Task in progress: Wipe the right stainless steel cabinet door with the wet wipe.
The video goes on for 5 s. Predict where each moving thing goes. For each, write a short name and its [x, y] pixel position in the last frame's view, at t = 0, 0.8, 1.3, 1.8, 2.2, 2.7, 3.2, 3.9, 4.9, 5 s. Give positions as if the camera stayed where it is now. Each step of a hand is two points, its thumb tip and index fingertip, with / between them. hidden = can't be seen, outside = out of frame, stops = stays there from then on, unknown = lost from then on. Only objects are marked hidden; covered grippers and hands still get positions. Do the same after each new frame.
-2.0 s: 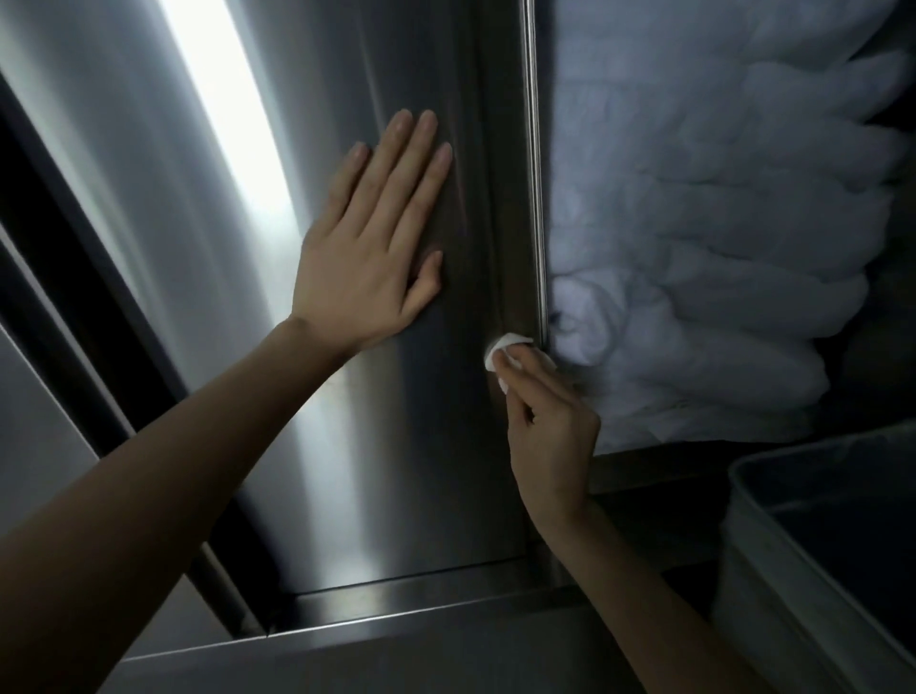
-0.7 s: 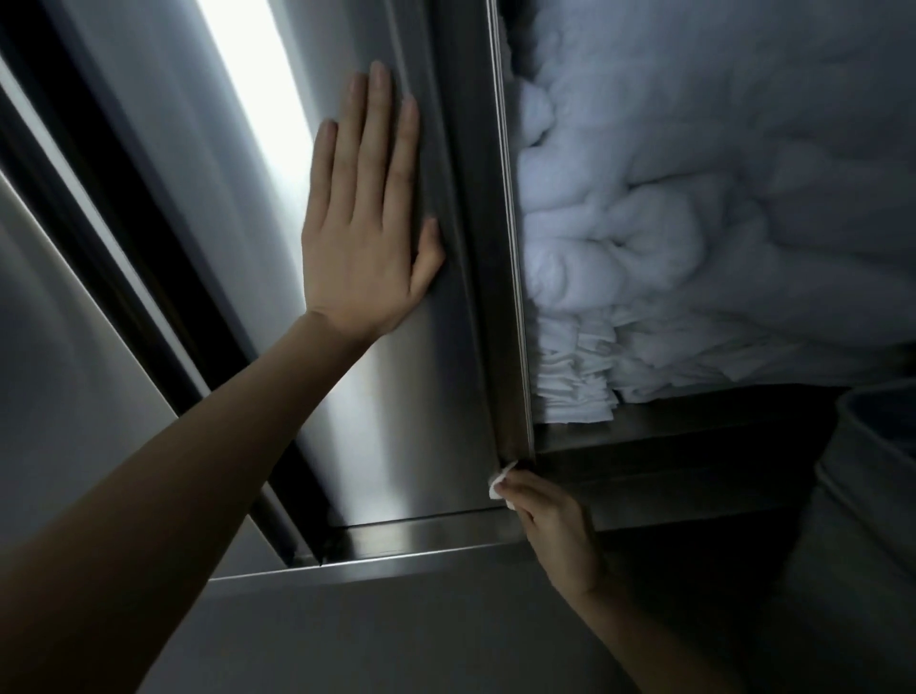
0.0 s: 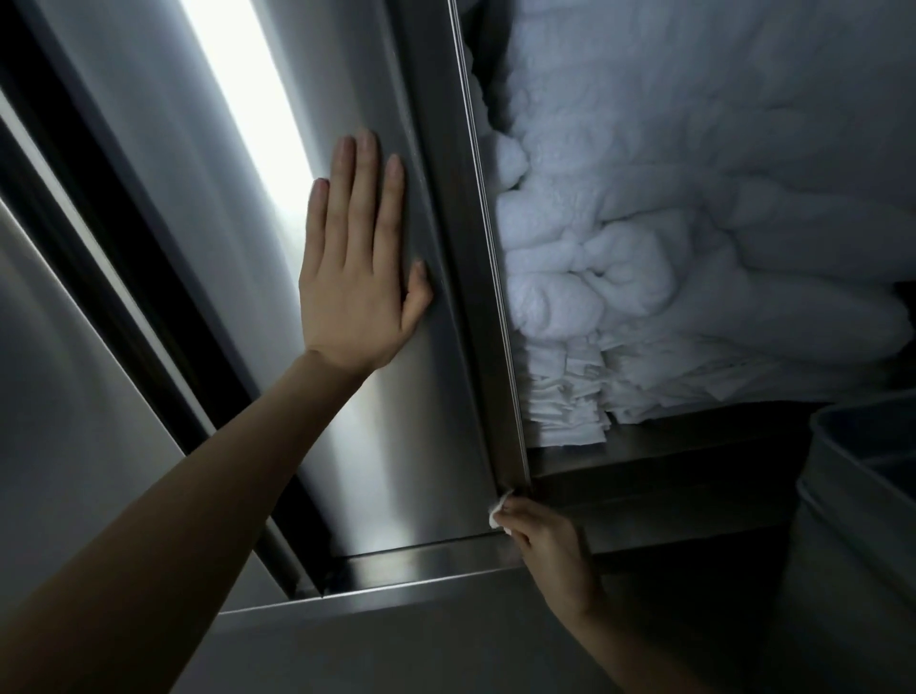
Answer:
white wet wipe: [499, 511] [476, 330] [472, 272] [459, 191] [471, 208] [495, 187] [492, 92] outside [487, 244] [495, 282]
left hand: [417, 243]/[382, 155] [417, 241]/[386, 154] [417, 244]/[386, 156] [418, 250]/[388, 162] [445, 245]/[416, 179] [460, 180]/[455, 174] [447, 86]/[458, 78] outside [463, 250]/[474, 221] [468, 294]/[480, 258]
right hand: [524, 510]/[508, 497] [492, 341]/[479, 327] [474, 258]/[475, 248] [462, 165]/[455, 162] [488, 196]/[467, 185] [577, 181]/[544, 173] [645, 117]/[601, 121] [547, 244]/[533, 206] [578, 382]/[539, 334] [589, 379]/[552, 345]

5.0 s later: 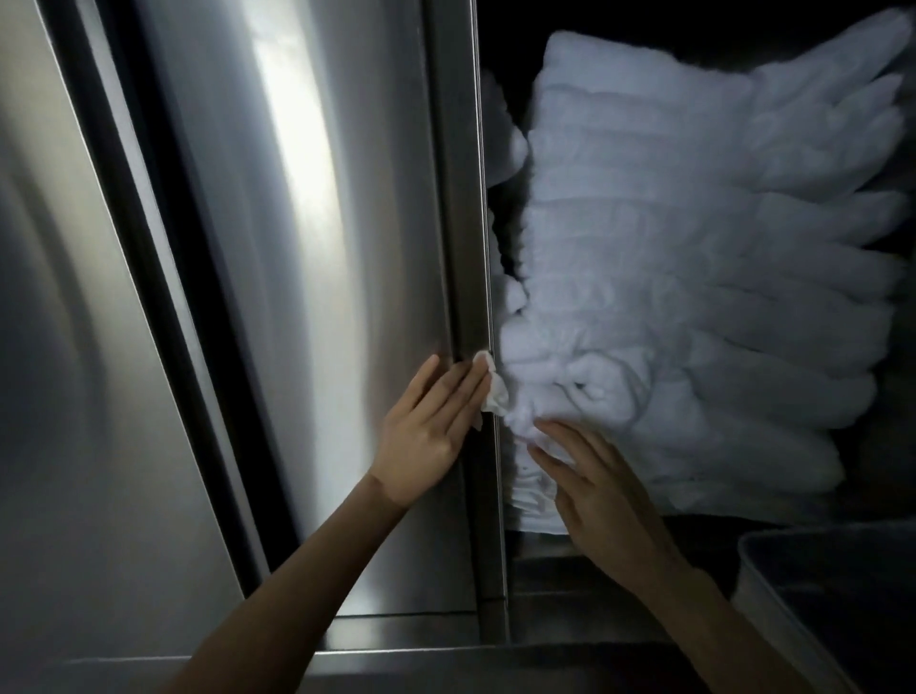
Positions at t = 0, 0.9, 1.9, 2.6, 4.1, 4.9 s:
white wet wipe: [491, 386] [497, 591] [481, 577] [468, 343] [599, 348] outside
stainless steel sliding cabinet door: [351, 286] [351, 286] [351, 286] [351, 286] [341, 230] [468, 232]
left hand: [468, 393]/[481, 366] [465, 621]/[491, 584] [429, 535]/[421, 478] [426, 414]/[405, 338] [481, 233]/[445, 127] [715, 213]/[701, 83]
right hand: [560, 477]/[532, 443] [580, 676]/[554, 604] [490, 562]/[488, 569] [473, 331]/[476, 345] [610, 338]/[607, 347] outside

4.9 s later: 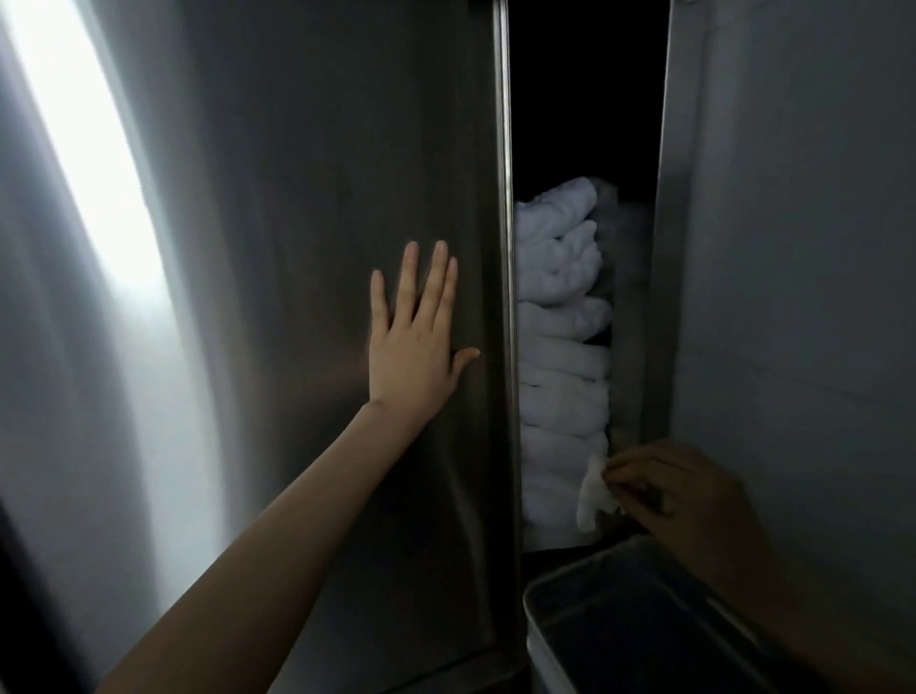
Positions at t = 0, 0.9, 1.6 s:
white wet wipe: [594, 491] [682, 490] [688, 295]
stainless steel sliding cabinet door: [279, 351] [379, 351] [325, 254]
left hand: [477, 340]/[447, 255] [582, 319]/[562, 242] [500, 378]/[517, 329]
right hand: [614, 467]/[608, 473] [710, 477]/[701, 479] [719, 279]/[718, 285]

